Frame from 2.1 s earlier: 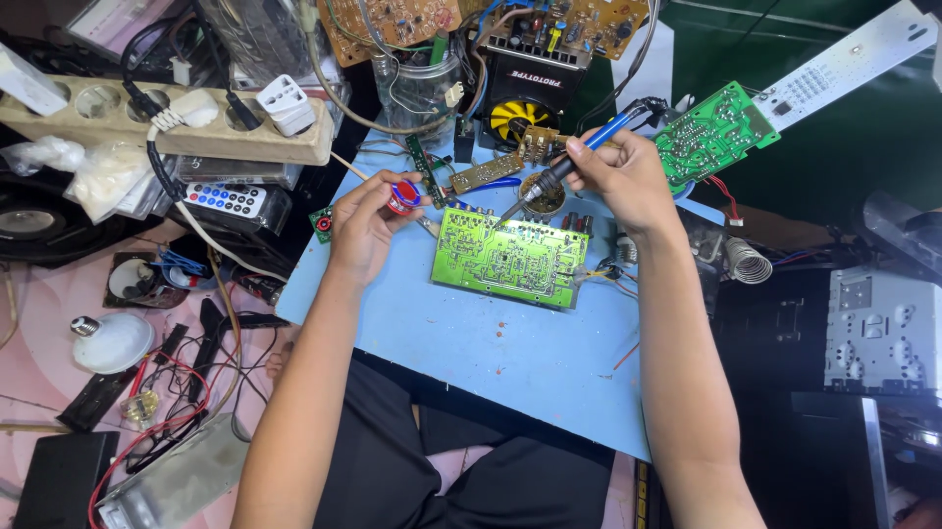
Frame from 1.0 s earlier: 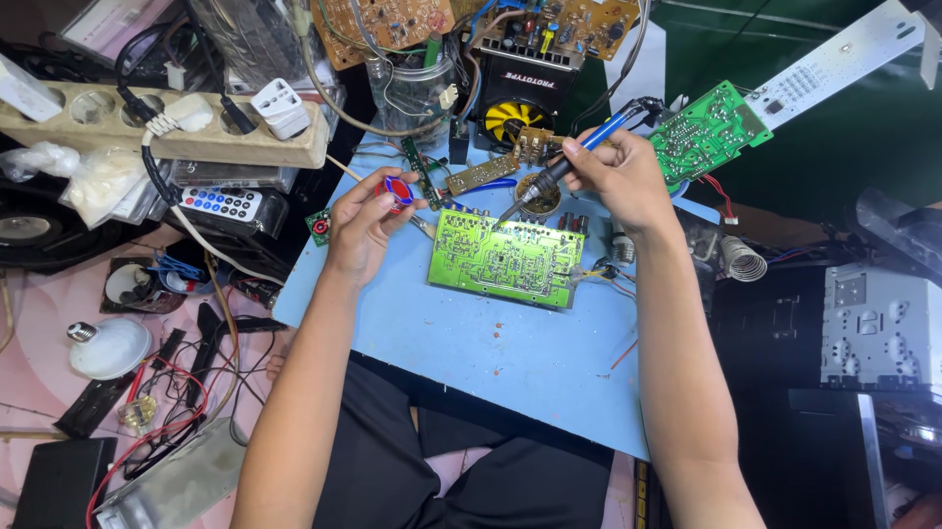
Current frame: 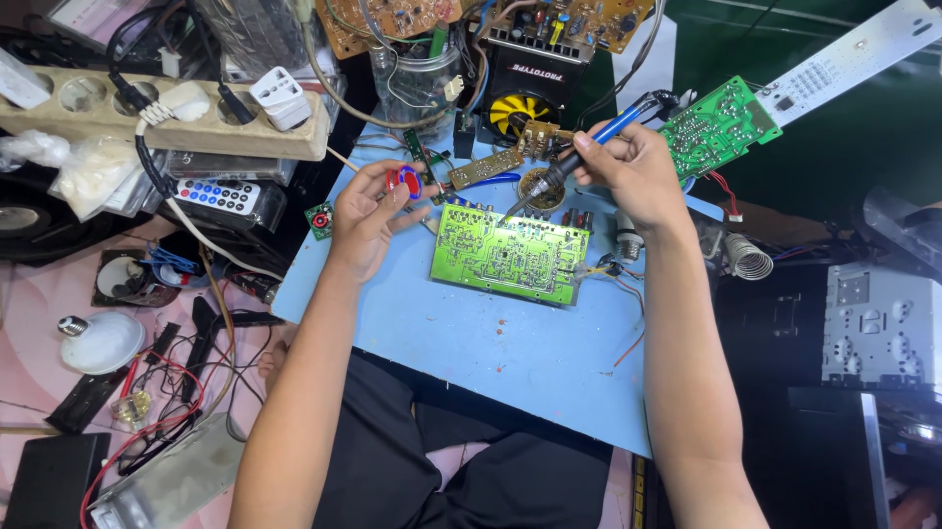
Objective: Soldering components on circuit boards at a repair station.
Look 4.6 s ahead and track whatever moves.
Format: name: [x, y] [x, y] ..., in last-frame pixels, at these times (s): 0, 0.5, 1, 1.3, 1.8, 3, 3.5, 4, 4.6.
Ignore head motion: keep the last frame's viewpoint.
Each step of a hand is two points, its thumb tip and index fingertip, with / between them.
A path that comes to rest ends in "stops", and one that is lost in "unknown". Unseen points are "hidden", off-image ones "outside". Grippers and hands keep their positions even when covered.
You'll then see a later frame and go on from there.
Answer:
blue-handled soldering iron: [580, 153] [578, 152] [578, 152] [559, 156] [547, 166] stops
red solder wire spool: [405, 182] [404, 189] [407, 191] [409, 194] [419, 200] [408, 187] [397, 185] [416, 193] [423, 198]
left hand: [409, 188]/[403, 161] [417, 200]/[403, 179] [422, 199]/[414, 168] [431, 208]/[419, 174] [435, 215]/[431, 184] [414, 194]/[414, 166] [418, 199]/[405, 163] [430, 211]/[419, 168] [429, 216]/[421, 178]
right hand: [576, 135]/[581, 137] [573, 131]/[579, 137] [565, 133]/[573, 136] [546, 156]/[563, 139] [538, 161]/[549, 153] [555, 155]/[563, 146] [552, 157]/[560, 149] [553, 151]/[557, 148] [547, 160]/[552, 145]

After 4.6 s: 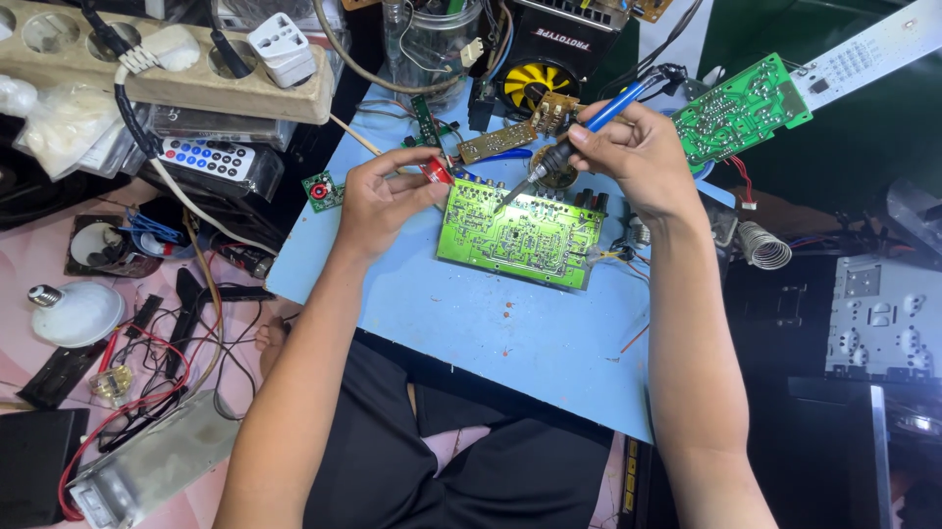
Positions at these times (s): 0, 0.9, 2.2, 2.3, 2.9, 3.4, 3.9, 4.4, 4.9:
right hand: [573, 137]/[579, 120] [558, 139]/[571, 133] stops

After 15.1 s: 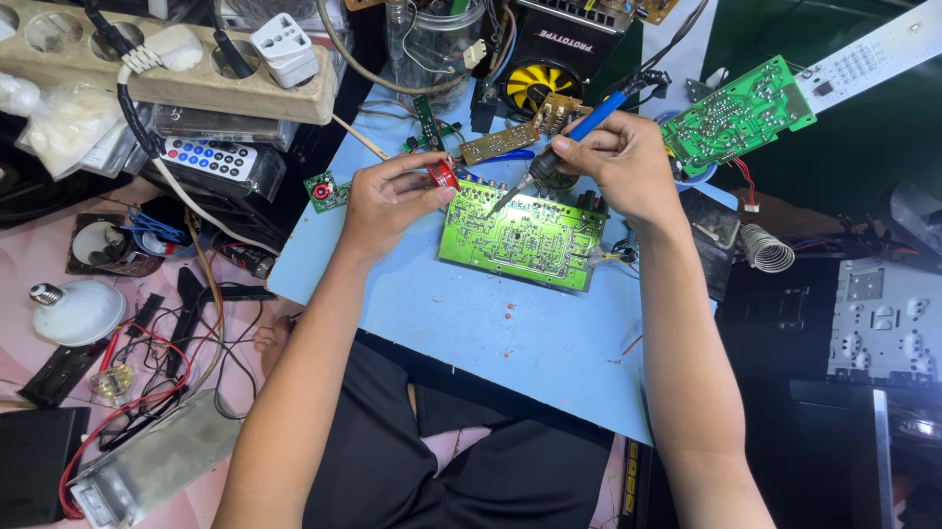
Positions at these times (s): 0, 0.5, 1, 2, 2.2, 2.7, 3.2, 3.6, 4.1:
blue-handled soldering iron: [565, 144] [569, 143] [571, 143] [574, 138] [577, 138] hidden hidden hidden [632, 119]
red solder wire spool: [442, 175] [442, 174] [441, 175] [424, 160] [420, 163] [429, 156] [460, 99] [464, 52] outside
brown circuit board with components and cables: hidden hidden hidden hidden hidden [611, 110] [607, 101] [629, 70] [634, 8]
black graphics card with yellow fan: [553, 60] [553, 60] [553, 60] [553, 60] [553, 60] [553, 60] [536, 95] [560, 68] [561, 34]
left hand: [454, 194]/[443, 157] [453, 194]/[442, 157] [455, 193]/[443, 156] [441, 183]/[427, 133] [439, 181]/[426, 136] [441, 172]/[431, 131] [472, 118]/[467, 69] [464, 71]/[461, 25] [488, 7]/outside
right hand: [555, 140]/[564, 133] [556, 141]/[565, 133] [559, 139]/[570, 133] [562, 133]/[573, 124] [564, 132]/[575, 124] [578, 129]/[590, 119] [583, 143]/[584, 120] [585, 129]/[594, 122] [611, 133]/[616, 107]

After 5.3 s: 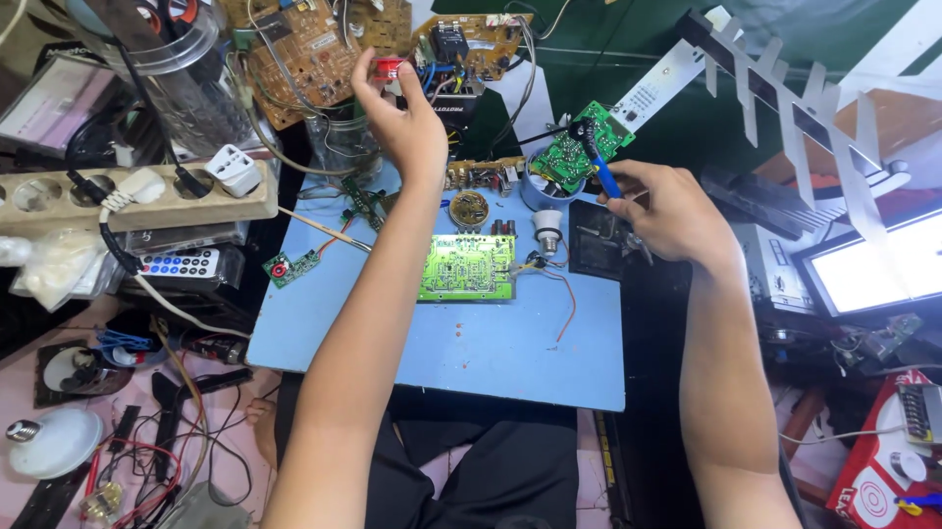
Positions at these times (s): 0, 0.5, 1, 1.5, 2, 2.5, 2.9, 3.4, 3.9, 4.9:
blue-handled soldering iron: [606, 179] [604, 175] [595, 169] [599, 138] [596, 112] [557, 121] [608, 77] [669, 95] [677, 97] [691, 13]
red solder wire spool: [387, 69] [403, 78] [404, 85] [392, 72] [388, 62] [389, 69] [388, 70] [388, 68] [396, 79] [392, 85]
brown circuit board with components and cables: [468, 44] [480, 51] [495, 60] [480, 51] [473, 48] [474, 56] stops
black graphics card with yellow fan: [450, 110] [463, 102] [479, 110] [464, 105] [454, 106] [447, 113] [442, 114] [442, 111] [451, 120] [445, 125]
left hand: [402, 72]/[374, 55] [416, 79]/[399, 68] [413, 78]/[399, 81] [406, 69]/[389, 73] [402, 62]/[381, 62] [402, 68]/[380, 68] [402, 68]/[380, 71] [401, 69]/[377, 62] [409, 76]/[395, 74] [406, 76]/[389, 81]
right hand: [611, 205]/[597, 186] [593, 193]/[592, 168] [582, 173]/[591, 155] [589, 134]/[599, 126] [589, 103]/[597, 88] [546, 117]/[561, 103] [604, 77]/[609, 65] [673, 78]/[685, 73] [668, 87]/[681, 77] [681, 19]/outside

